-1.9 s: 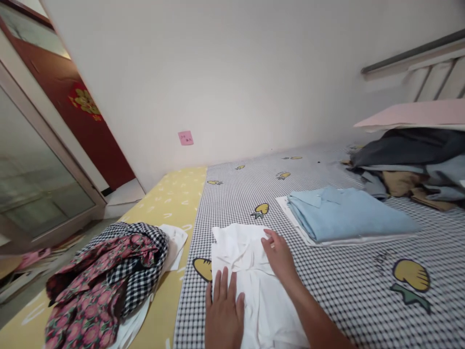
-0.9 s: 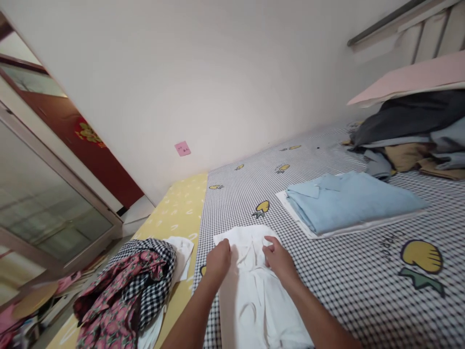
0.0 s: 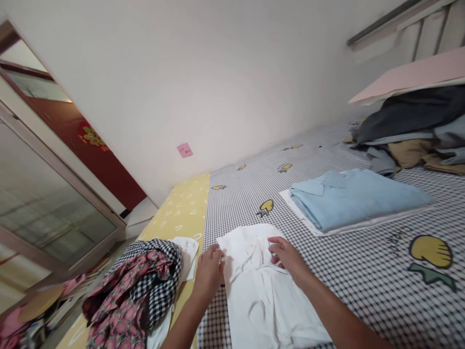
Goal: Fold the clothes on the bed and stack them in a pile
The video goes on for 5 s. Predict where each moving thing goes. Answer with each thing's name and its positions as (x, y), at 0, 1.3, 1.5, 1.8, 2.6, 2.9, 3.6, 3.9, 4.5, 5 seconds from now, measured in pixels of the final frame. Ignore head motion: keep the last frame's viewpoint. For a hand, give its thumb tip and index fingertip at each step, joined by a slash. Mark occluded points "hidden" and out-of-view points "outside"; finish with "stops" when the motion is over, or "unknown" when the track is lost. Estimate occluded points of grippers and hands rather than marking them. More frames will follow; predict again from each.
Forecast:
white collared blouse with ties: (263, 291) (265, 292) (267, 289) (264, 283) (262, 279) (264, 278) (265, 294) (263, 294) (267, 293) (264, 289)
left hand: (218, 262)/(224, 257) (231, 256)/(221, 241) (245, 256)/(239, 235) (225, 239)/(221, 226) (230, 235)/(235, 241) (234, 243)/(238, 241) (225, 255)/(230, 254) (215, 259)/(209, 246) (213, 284)/(201, 259) (227, 264)/(223, 270)
right hand: (271, 247)/(267, 242) (270, 247)/(266, 244) (270, 247)/(266, 243) (268, 245)/(264, 242) (271, 242)/(268, 230) (272, 239)/(274, 224) (270, 270)/(260, 241) (280, 267)/(270, 250) (279, 248)/(278, 244) (280, 243)/(277, 240)

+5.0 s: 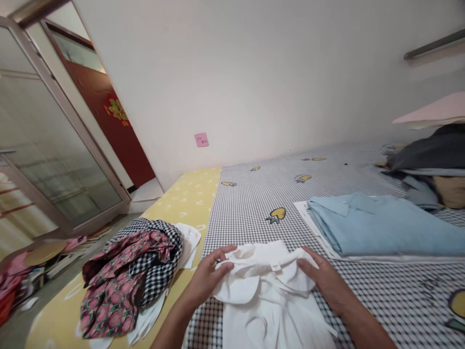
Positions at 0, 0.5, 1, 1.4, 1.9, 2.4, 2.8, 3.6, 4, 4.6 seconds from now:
white collared blouse with ties: (269, 299) (270, 296) (265, 301) (263, 304) (263, 302) (265, 303) (257, 313) (256, 307) (255, 309) (264, 305)
left hand: (232, 262)/(227, 268) (233, 247)/(238, 252) (224, 259)/(223, 247) (227, 294)/(232, 281) (220, 280)/(230, 281) (215, 316)/(226, 295) (212, 324)/(217, 299) (214, 327)/(217, 300) (215, 325)/(217, 300) (217, 322)/(217, 300)
right hand: (294, 255)/(289, 251) (287, 255)/(287, 238) (274, 260)/(271, 243) (268, 263)/(265, 248) (271, 262)/(267, 249) (274, 260)/(269, 249) (265, 253)/(261, 250) (231, 266)/(239, 269) (244, 251)/(244, 248) (232, 254)/(232, 247)

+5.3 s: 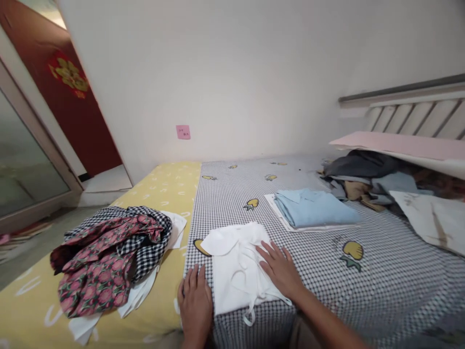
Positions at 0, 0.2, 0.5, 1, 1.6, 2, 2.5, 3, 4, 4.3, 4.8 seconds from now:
left hand: (200, 283)/(201, 268) (212, 260)/(214, 246) (249, 254)/(249, 240) (246, 255)/(246, 241) (228, 249)/(223, 234) (230, 253)/(225, 239) (223, 267)/(222, 253) (214, 307)/(211, 290) (265, 325)/(258, 328) (247, 314)/(248, 326) (244, 312)/(236, 304)
right hand: (261, 263)/(256, 249) (261, 262)/(256, 247) (262, 262)/(257, 249) (253, 242)/(252, 228) (249, 248)/(249, 236) (250, 249)/(250, 236) (252, 247)/(251, 238) (295, 296)/(289, 285) (275, 285)/(274, 293) (281, 286)/(275, 286) (282, 287)/(276, 288)

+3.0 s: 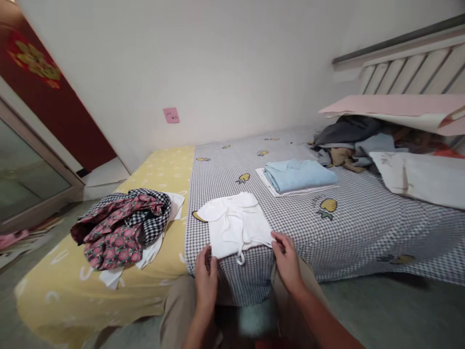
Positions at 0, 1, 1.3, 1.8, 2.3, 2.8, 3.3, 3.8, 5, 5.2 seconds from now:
left hand: (211, 257)/(208, 247) (251, 264)/(246, 267) (235, 257)/(237, 266) (232, 254)/(227, 252) (224, 254)/(227, 260) (224, 255)/(224, 261) (221, 249)/(222, 254) (238, 217)/(241, 221) (239, 222)/(237, 215) (229, 221)/(227, 222)
right hand: (274, 242)/(271, 236) (257, 235)/(257, 242) (261, 235)/(259, 237) (263, 236)/(259, 238) (266, 236)/(263, 239) (266, 235)/(264, 237) (246, 229)/(248, 236) (245, 225)/(247, 239) (240, 229)/(241, 244) (238, 233)/(237, 242)

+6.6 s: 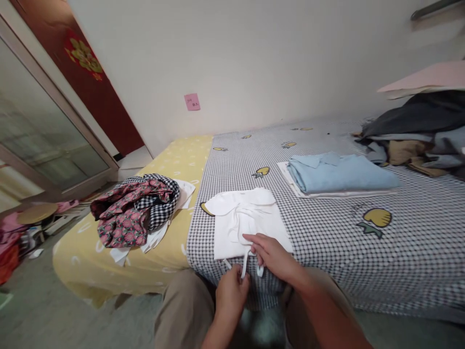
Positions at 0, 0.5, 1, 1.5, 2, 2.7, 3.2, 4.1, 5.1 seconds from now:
left hand: (243, 275)/(245, 278) (248, 228)/(250, 221) (245, 239)/(244, 242) (235, 244)/(238, 238) (254, 246)/(258, 245) (251, 241)/(254, 249) stops
right hand: (252, 244)/(239, 237) (247, 235)/(244, 252) (253, 226)/(251, 242) (255, 242)/(253, 243) (264, 253)/(259, 248) (262, 249)/(255, 244) (260, 248)/(257, 248) (258, 253)/(255, 241) (257, 245)/(251, 233)

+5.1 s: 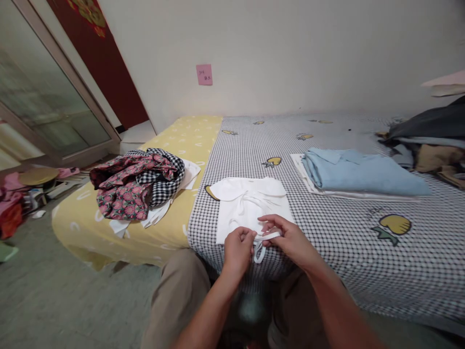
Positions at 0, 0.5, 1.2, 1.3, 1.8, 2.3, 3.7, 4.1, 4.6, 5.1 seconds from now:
left hand: (254, 231)/(255, 238) (253, 229)/(254, 237) (254, 234)/(249, 238) (256, 239)/(252, 241) (247, 230)/(249, 219) (253, 227)/(260, 227) (242, 229)/(246, 231) (237, 226)/(239, 219) (222, 255)/(224, 250) (221, 251)/(213, 241)
right hand: (264, 235)/(258, 222) (258, 227)/(255, 229) (265, 235)/(259, 227) (263, 233)/(258, 230) (264, 230)/(258, 228) (260, 226)/(262, 227) (305, 213)/(308, 233) (276, 217)/(275, 212) (297, 206)/(289, 203) (272, 220)/(264, 216)

